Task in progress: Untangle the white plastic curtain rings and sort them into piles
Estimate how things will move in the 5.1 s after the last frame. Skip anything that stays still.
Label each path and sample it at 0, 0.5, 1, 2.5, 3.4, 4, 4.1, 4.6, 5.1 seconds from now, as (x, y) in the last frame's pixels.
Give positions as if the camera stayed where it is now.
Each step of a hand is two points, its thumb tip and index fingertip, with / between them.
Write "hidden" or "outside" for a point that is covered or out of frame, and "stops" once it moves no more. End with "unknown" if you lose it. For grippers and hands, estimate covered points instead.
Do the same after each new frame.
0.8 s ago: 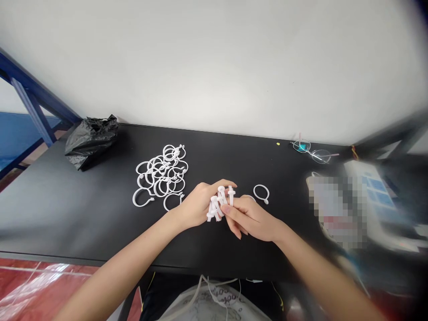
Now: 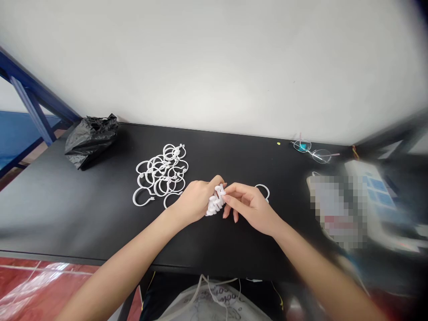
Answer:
bunch of white curtain rings: (216, 200) (217, 202) (218, 201) (219, 204) (220, 201) (220, 197) (221, 197) (147, 169) hidden
left hand: (220, 195)/(220, 192) (224, 198)/(231, 179) (229, 206)/(239, 186) (227, 201)/(228, 201) (223, 197)/(220, 203) (224, 196)/(218, 204) (219, 197)/(216, 204) (144, 171)/(135, 177) (154, 173)/(151, 165)
right hand: (222, 196)/(219, 202) (218, 208)/(215, 208) (216, 210)/(212, 216) (219, 214)/(220, 227) (223, 206)/(222, 230) (221, 217)/(215, 223) (219, 219)/(213, 217) (247, 178)/(238, 176) (269, 168)/(265, 169)

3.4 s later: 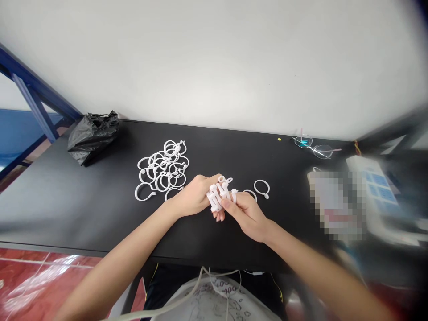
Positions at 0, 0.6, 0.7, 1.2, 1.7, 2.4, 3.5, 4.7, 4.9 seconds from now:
bunch of white curtain rings: (221, 194) (221, 191) (222, 191) (149, 164) hidden hidden hidden hidden hidden
white curtain ring: (261, 186) (261, 186) (261, 186) (261, 186) (261, 186) (260, 167) (240, 176) (246, 188) (255, 188)
white curtain ring: (249, 196) (249, 196) (249, 196) (249, 196) (249, 196) (244, 198) (233, 175) (238, 185) (236, 186)
left hand: (223, 191)/(221, 197) (225, 190)/(219, 198) (220, 191)/(217, 198) (145, 167)/(137, 171) (155, 168)/(152, 160) (244, 207)/(247, 201) (240, 173)/(243, 188) (235, 183)/(226, 199) (233, 185)/(226, 202)
right hand: (223, 199)/(223, 222) (221, 209)/(216, 216) (220, 212)/(213, 210) (247, 171)/(238, 170) (270, 162)/(265, 163) (261, 175)/(259, 176) (243, 182)/(238, 168) (250, 182)/(254, 200) (256, 184)/(260, 204)

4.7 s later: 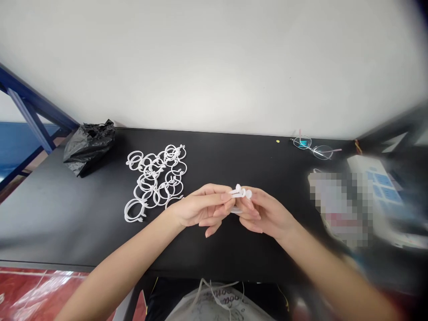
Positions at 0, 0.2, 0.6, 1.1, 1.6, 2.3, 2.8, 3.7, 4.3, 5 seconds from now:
pile of white curtain rings: (157, 180) (157, 180) (157, 180) (170, 187) (211, 196) (214, 193) (220, 183) (218, 179) stops
white curtain ring: (244, 197) (253, 198) (242, 177) (219, 173) (231, 181) hidden hidden hidden hidden hidden
white curtain ring: (235, 196) (233, 198) (234, 180) (212, 177) (224, 185) hidden hidden hidden hidden hidden
left hand: (232, 194)/(224, 211) (229, 196)/(223, 214) (171, 145)/(174, 142) (186, 163)/(185, 150) (232, 167)/(232, 160) (201, 237)/(204, 169) (221, 199)/(224, 173) (213, 207)/(217, 177) (207, 184)/(211, 177) (210, 188)/(214, 176)
right hand: (247, 192)/(253, 210) (254, 194)/(259, 215) (238, 187)/(231, 189) (201, 222)/(211, 178) (215, 222)/(221, 189) (227, 218)/(234, 161) (221, 193)/(223, 172) (229, 188)/(223, 177) (222, 203)/(212, 203) (221, 203)/(213, 207)

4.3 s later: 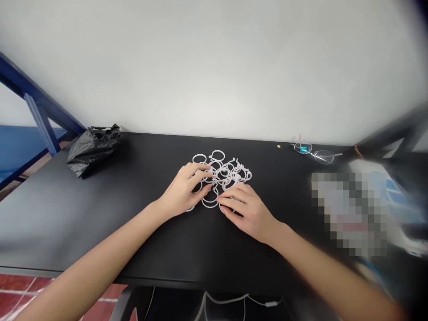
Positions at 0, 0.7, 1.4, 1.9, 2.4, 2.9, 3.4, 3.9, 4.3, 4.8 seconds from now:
white curtain ring: hidden (211, 197) (217, 199) (211, 200) (212, 204) (167, 167) (160, 173) (157, 173) stops
white curtain ring: hidden hidden hidden hidden hidden (188, 177) (188, 177) (192, 179) (197, 181) (217, 190)
left hand: (210, 186)/(213, 179) (213, 188)/(217, 177) (217, 191)/(224, 196) (222, 213)/(220, 191) (222, 218)/(219, 196) (183, 171)/(171, 165) (177, 172)/(177, 167) (189, 188)/(196, 179) (195, 184)/(198, 182) (206, 192)/(207, 192)
right hand: (225, 206)/(215, 205) (225, 205)/(217, 208) (229, 206)/(227, 204) (233, 208)/(225, 207) (235, 212)/(224, 211) (241, 199)/(233, 194) (242, 200)/(231, 197) (241, 200)/(231, 197) (241, 201)/(231, 197) (227, 205)/(228, 183)

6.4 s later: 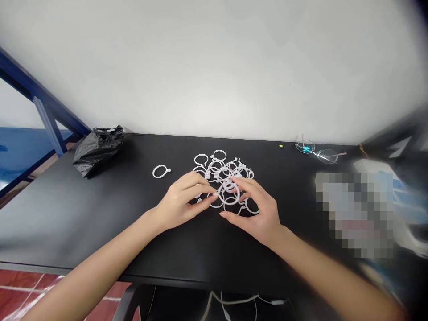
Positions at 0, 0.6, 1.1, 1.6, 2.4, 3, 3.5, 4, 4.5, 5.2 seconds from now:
white curtain ring: (229, 193) (174, 174) (176, 178) stops
white curtain ring: (189, 204) (189, 204) (190, 205) (203, 200) (211, 204) (218, 198) (218, 200) (217, 201) (165, 170) (169, 169)
white curtain ring: (197, 186) (197, 186) (197, 186) (197, 186) (197, 186) (197, 186) (197, 186) (197, 186) (197, 186) (207, 186)
left hand: (213, 195)/(215, 193) (165, 179)/(160, 182) (187, 197)/(187, 199) (208, 195)/(209, 197) (220, 198)/(219, 197) (223, 212)/(225, 185) (223, 213)/(223, 190) (225, 214)/(225, 191) (172, 174)/(165, 165) (205, 194)/(202, 194)
right hand: (225, 210)/(231, 182) (236, 197)/(236, 179) (239, 195)/(234, 184) (227, 209)/(224, 194) (222, 217)/(220, 207) (238, 201)/(234, 200) (238, 204)/(234, 205) (238, 204)/(232, 205) (239, 200)/(230, 196) (241, 200)/(230, 199)

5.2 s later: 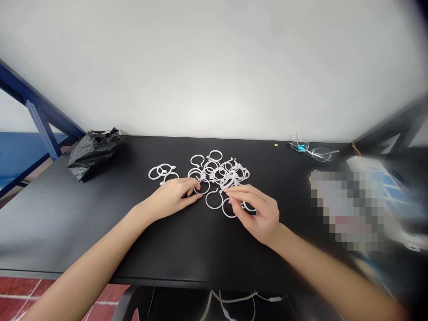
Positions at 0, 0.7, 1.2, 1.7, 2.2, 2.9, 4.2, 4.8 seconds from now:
white curtain ring: (201, 186) (212, 189) (210, 202) (208, 203) (208, 204) (208, 205) (210, 204) (206, 195)
left hand: (201, 194)/(198, 194) (209, 187)/(206, 201) (220, 214)/(219, 188) (219, 215)/(215, 198) (219, 219)/(214, 199) (220, 219)/(212, 202) (217, 214)/(221, 195) (211, 200)/(215, 192)
right hand: (235, 199)/(224, 198) (229, 204)/(227, 196) (229, 205)/(224, 204) (226, 206)/(223, 206) (227, 207)/(223, 207) (228, 207)/(223, 211) (228, 209)/(221, 211) (226, 212)/(224, 208)

